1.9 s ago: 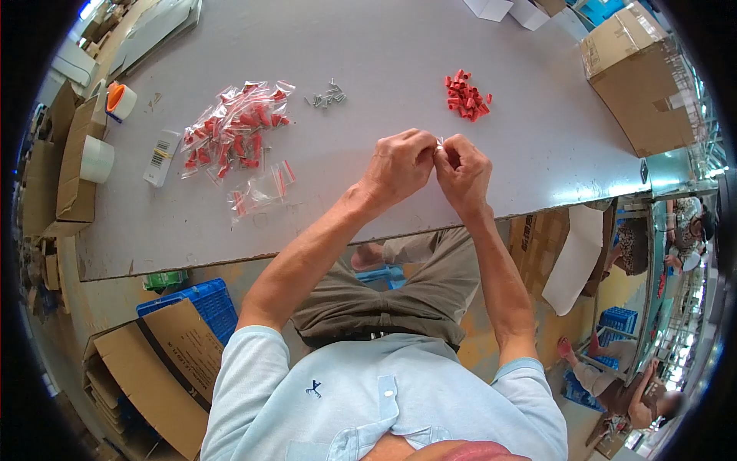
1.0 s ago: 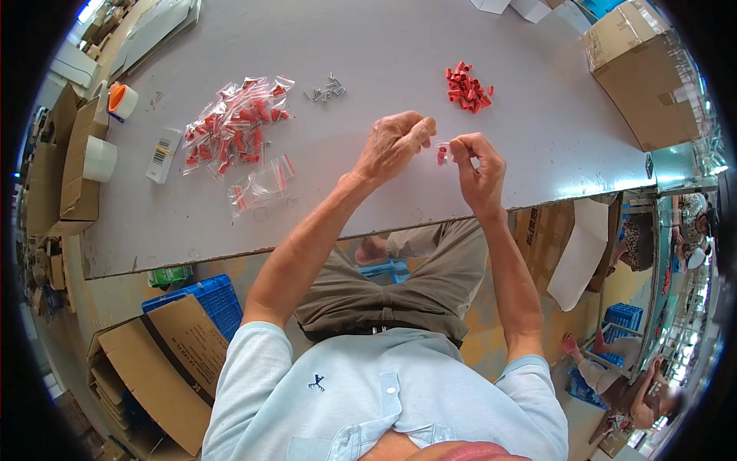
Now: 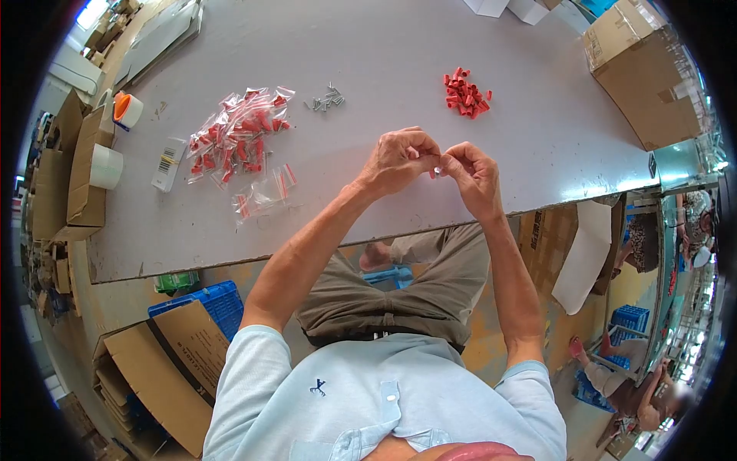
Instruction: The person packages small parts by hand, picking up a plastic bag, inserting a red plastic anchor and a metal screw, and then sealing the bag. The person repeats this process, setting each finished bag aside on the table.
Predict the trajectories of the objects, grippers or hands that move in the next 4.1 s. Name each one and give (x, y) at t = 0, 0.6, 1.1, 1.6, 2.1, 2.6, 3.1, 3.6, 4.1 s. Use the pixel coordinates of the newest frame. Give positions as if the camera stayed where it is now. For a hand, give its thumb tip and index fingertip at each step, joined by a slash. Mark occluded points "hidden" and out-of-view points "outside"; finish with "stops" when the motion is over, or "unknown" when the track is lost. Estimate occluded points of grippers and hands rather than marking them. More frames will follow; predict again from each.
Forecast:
small clear zip bag with red anchors: (435, 171) (440, 171) (409, 172) (386, 182) (200, 150) hidden hidden hidden hidden
small clear zip bag: hidden hidden hidden hidden hidden hidden (278, 189) (286, 173) (363, 168)
left hand: (435, 159)/(435, 154) (433, 162)/(433, 159) (394, 160)/(396, 153) (371, 169)/(374, 161) (197, 132)/(201, 127) (274, 214)/(269, 200) (272, 209)/(270, 197) (270, 206)/(267, 193) (363, 181)/(353, 168)
right hand: (444, 156)/(442, 159) (449, 156)/(447, 157) (411, 156)/(407, 156) (386, 164)/(385, 163) (349, 183)/(347, 179) (289, 184)/(277, 173) (296, 184)/(288, 175) (302, 171)/(297, 166) (375, 160)/(374, 161)

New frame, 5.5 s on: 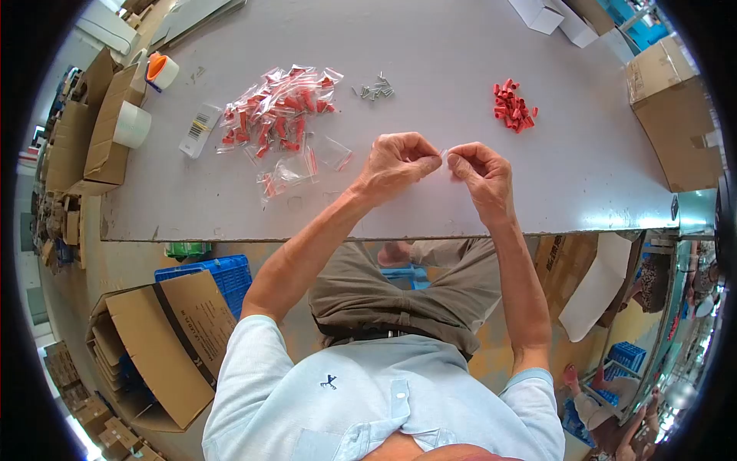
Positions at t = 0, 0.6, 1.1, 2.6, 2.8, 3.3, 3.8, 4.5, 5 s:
small clear zip bag: (444, 159) (438, 145) (435, 142) (405, 128) (407, 127) (405, 126) (398, 117) (405, 123) (409, 120)
small metal screws: hidden hidden hidden hidden hidden (393, 96) (405, 101) (406, 121) (409, 118)
left hand: (437, 161)/(436, 160) (439, 154)/(434, 153) (426, 142)/(423, 141) (403, 126)/(400, 123) (403, 126)/(400, 123) (401, 124)/(398, 121) (390, 116)/(388, 112) (395, 121)/(392, 116) (400, 125)/(398, 118)
right hand: (450, 156)/(451, 154) (447, 147)/(442, 147) (442, 149)/(444, 150) (390, 88)/(390, 86) (394, 89)/(396, 89) (392, 93)/(397, 92) (406, 104)/(404, 100) (408, 122)/(411, 117) (411, 119)/(416, 111)

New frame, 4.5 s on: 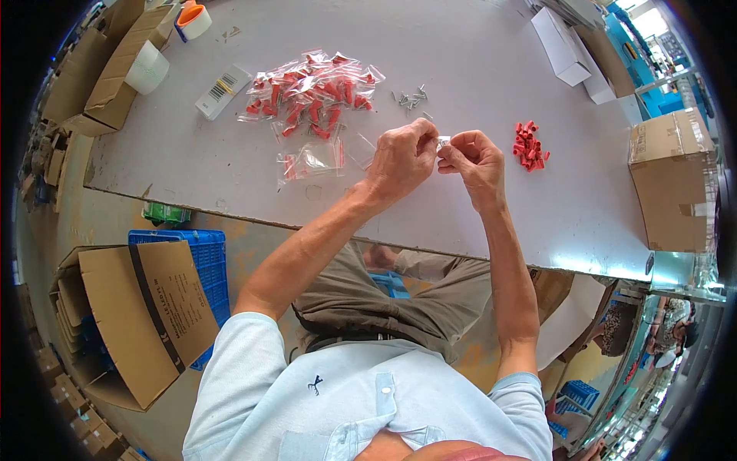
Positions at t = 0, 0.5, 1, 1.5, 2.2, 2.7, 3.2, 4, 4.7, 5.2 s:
small clear zip bag: (442, 145) (446, 142) (445, 148) (449, 154) (456, 162) (479, 182) (487, 162) (486, 164) (492, 168) (494, 183)
small metal screws: (443, 143) (446, 141) hidden hidden (457, 165) (480, 188) hidden hidden hidden hidden
red plastic anchor: hidden hidden hidden hidden hidden (556, 159) (556, 159) (551, 157) (497, 164) (501, 183)
left hand: (434, 141)/(432, 135) (437, 146)/(437, 139) (437, 146)/(437, 142) (443, 150)/(441, 145) (446, 149)/(448, 151) (470, 169)/(468, 167) (483, 154)/(482, 154) (485, 158)/(482, 156) (492, 164)/(489, 162) (486, 177)/(489, 178)
right hand: (446, 145)/(448, 140) (448, 143)/(452, 135) (452, 137)/(452, 133) (453, 147)/(454, 145) (470, 158)/(462, 158) (501, 187)/(499, 185) (549, 179)/(555, 166) (547, 172)/(550, 168) (497, 171)/(501, 166) (517, 187)/(519, 184)

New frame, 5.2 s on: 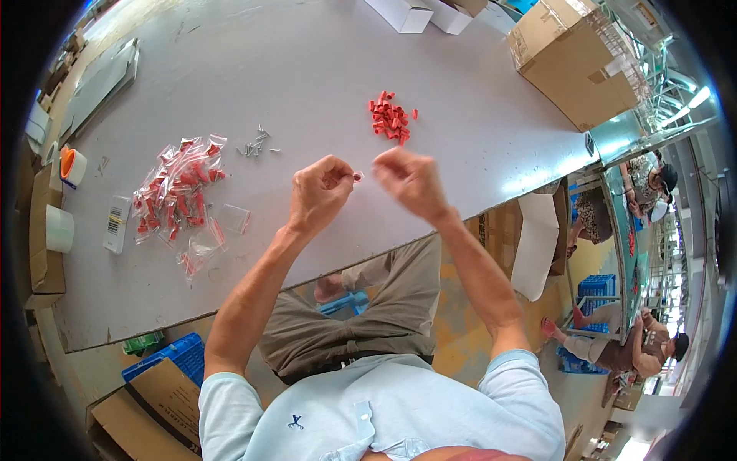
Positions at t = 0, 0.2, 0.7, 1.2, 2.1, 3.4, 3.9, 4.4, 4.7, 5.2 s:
small clear zip bag: (357, 177) (353, 176) (351, 181) (357, 178) (366, 186) (369, 189) (384, 205) stops
red plastic anchor: (415, 114) (415, 114) (420, 117) (381, 171) hidden hidden hidden hidden hidden hidden
left hand: (346, 177)/(350, 176) (346, 176)/(348, 172) (345, 169)/(346, 167) (351, 175)/(353, 175) (360, 181)/(361, 179) (361, 189)/(364, 185) (375, 194)/(371, 191) (373, 196)/(372, 192) (366, 192)/(363, 189) (374, 189)/(376, 189)
right hand: (379, 169)/(380, 165) (426, 118)/(430, 113) (426, 125)/(424, 122) (393, 172)/(392, 167) (366, 181)/(371, 180) (382, 188)/(376, 183) (392, 201)/(394, 196) (392, 203)/(394, 198) (396, 203)/(397, 198) (399, 194)/(392, 195)

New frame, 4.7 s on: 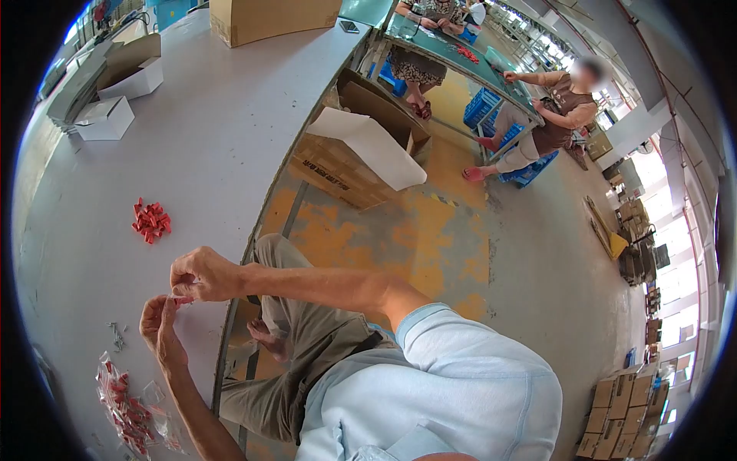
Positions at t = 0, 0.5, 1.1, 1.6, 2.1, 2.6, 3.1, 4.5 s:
small clear zip bag: (182, 300) (179, 302) (178, 304) (181, 302) (182, 307) (172, 337) hidden hidden
small clear zip bag: (153, 393) (153, 393) (153, 393) (153, 393) (153, 393) (153, 393) (153, 393) (174, 328)
left hand: (169, 300)/(169, 298) (162, 300)/(166, 296) (169, 305)/(167, 304) (169, 304)/(165, 301) (169, 305)/(169, 302) (163, 341)/(161, 339) (111, 419)/(110, 419) (192, 383)/(182, 384)
right hand: (181, 291)/(179, 285) (174, 284)/(177, 287) (175, 291)/(173, 290) (174, 293)/(176, 290) (175, 293)/(176, 293) (167, 317)/(169, 316) (172, 316)/(174, 316) (180, 332)/(184, 330)

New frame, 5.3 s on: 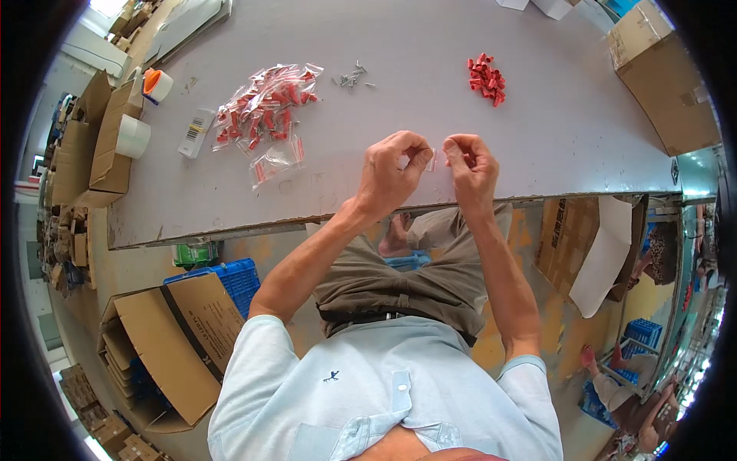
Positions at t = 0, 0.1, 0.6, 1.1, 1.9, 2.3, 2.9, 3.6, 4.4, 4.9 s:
small clear zip bag: (432, 160) (425, 158) (412, 144) (435, 147) (436, 148) (435, 150) (414, 115) (411, 118) (403, 118) (403, 114)
left hand: (429, 156)/(426, 144) (423, 158)/(421, 146) (410, 148)/(409, 144) (425, 151)/(431, 151) (422, 150)/(424, 146) (419, 144)/(419, 138) (415, 123)/(406, 124) (403, 116)/(402, 115) (384, 118)/(382, 115) (387, 113)/(384, 112)
right hand: (448, 140)/(449, 142) (451, 137)/(451, 139) (450, 140)/(450, 136) (444, 150)/(441, 147) (441, 142)/(440, 143) (434, 137)/(434, 139) (415, 117)/(415, 119) (412, 122)/(415, 121) (389, 75)/(386, 69) (347, 75)/(332, 74)

